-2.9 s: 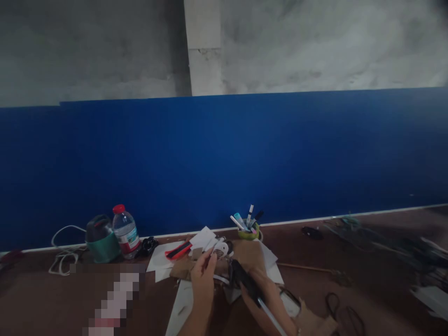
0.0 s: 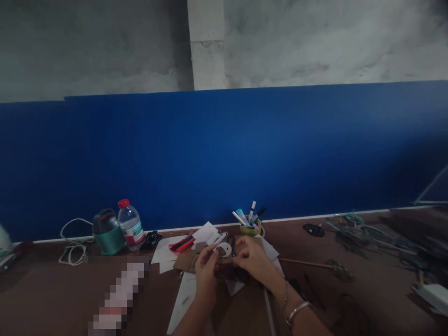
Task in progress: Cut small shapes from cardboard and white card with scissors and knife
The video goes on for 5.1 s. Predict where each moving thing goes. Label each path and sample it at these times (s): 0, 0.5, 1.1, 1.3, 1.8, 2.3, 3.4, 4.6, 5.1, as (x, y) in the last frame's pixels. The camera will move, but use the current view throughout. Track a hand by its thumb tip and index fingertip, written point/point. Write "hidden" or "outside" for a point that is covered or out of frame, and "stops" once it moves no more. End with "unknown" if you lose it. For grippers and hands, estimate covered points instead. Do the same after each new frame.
white card bird cutout: (225, 249) (225, 249) (225, 247) (225, 246) (226, 245) (225, 245) (228, 246) (235, 241) (234, 243)
left hand: (218, 249)/(217, 246) (221, 251)/(219, 245) (226, 254)/(220, 242) (226, 254)/(220, 241) (226, 254)/(219, 242) (226, 254)/(218, 240) (226, 251)/(228, 258) (225, 248)/(226, 260) (230, 254)/(229, 255)
right hand: (237, 261)/(237, 248) (237, 260)/(237, 248) (236, 258)/(233, 254) (235, 258)/(235, 263) (235, 257)/(236, 261) (234, 256)/(237, 263) (231, 256)/(232, 261) (236, 244)/(234, 244) (236, 245)/(232, 246)

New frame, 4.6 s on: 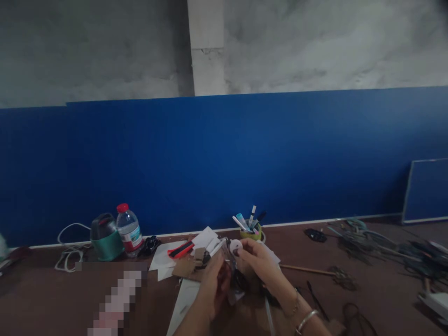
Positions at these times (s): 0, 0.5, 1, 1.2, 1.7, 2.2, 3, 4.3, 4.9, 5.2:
white card bird cutout: (235, 247) (235, 249) (234, 249) (234, 250) (233, 250) (234, 252) (232, 258) (227, 256) stops
left hand: (225, 254)/(226, 267) (230, 261)/(229, 262) (233, 264)/(232, 259) (233, 264)/(231, 258) (233, 265)/(232, 257) (230, 261)/(230, 260) (229, 264)/(226, 260) (224, 258)/(222, 265) (227, 262)/(224, 263) (224, 261)/(221, 265)
right hand: (237, 250)/(235, 250) (236, 251)/(232, 252) (234, 252)/(233, 253) (234, 252)/(232, 253) (235, 252)/(232, 252) (237, 255)/(231, 255) (239, 256)/(230, 256) (240, 258)/(234, 252) (241, 260)/(235, 257) (244, 254)/(238, 255)

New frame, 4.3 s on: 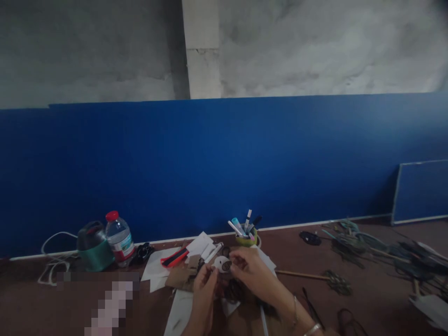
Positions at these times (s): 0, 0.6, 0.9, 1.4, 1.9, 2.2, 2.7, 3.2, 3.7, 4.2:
right hand: (236, 267)/(230, 260) (236, 268)/(230, 265) (240, 262)/(233, 262) (264, 250)/(257, 246) (258, 245)/(253, 239) (257, 240)/(253, 238) (242, 237)/(239, 233) (244, 238)/(240, 234) (256, 238)/(251, 236) (257, 235)/(252, 235)

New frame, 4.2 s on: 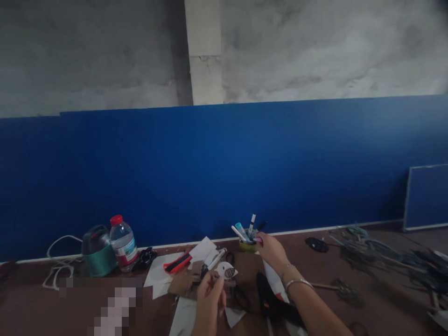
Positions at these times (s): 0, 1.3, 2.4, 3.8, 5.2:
left hand: (222, 275)/(221, 281) (222, 273)/(221, 280) (220, 275)/(213, 274) (227, 278)/(224, 277) (228, 281)/(225, 276)
right hand: (261, 241)/(255, 241) (256, 242)/(249, 236) (232, 269)/(230, 277) (236, 263)/(236, 273) (235, 264)/(232, 272)

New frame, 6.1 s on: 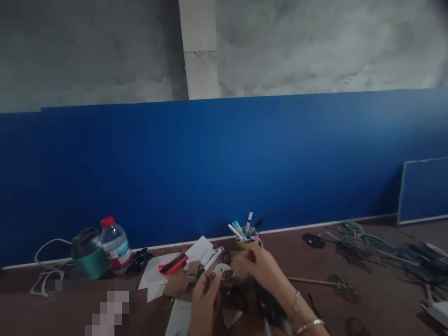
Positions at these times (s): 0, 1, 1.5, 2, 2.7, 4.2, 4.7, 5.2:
white card bird cutout: (223, 272) (221, 271) (221, 271) (221, 271) (221, 271) (220, 271) (212, 263) (193, 254)
white marker with black band: (249, 221) (249, 221) (249, 221) (249, 221) (249, 221) (251, 218) (253, 232) (245, 242)
left hand: (219, 274)/(216, 279) (216, 273)/(215, 278) (218, 274)/(216, 279) (219, 274)/(216, 279) (219, 273)/(216, 278) (217, 274)/(215, 279) (210, 267)/(206, 274) (191, 261)/(187, 265)

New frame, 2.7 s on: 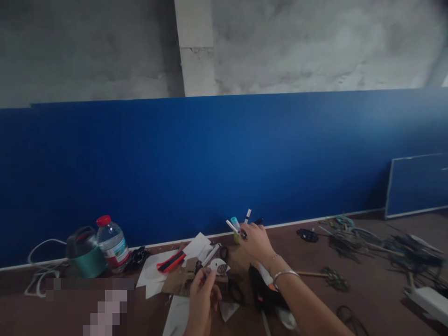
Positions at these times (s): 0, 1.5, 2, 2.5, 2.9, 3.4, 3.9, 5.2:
white card bird cutout: (218, 267) (218, 267) (210, 259) (191, 251) (202, 259) (182, 262) (182, 261) (201, 262)
white marker with black band: (247, 217) (248, 215) (250, 228) (242, 238) (248, 228) (246, 233) stops
left hand: (216, 269)/(214, 274) (215, 270)/(213, 275) (208, 264)/(204, 270) (189, 258)/(185, 262) (200, 264)/(198, 266) (181, 268)/(180, 266) (178, 266)/(178, 265) (197, 261)/(197, 264)
right hand: (243, 235)/(241, 237) (234, 217)/(235, 210) (251, 233)/(247, 231) (245, 240)/(241, 244) (251, 222)/(249, 224) (213, 256)/(207, 256) (205, 266)/(202, 263) (224, 279)/(212, 265)

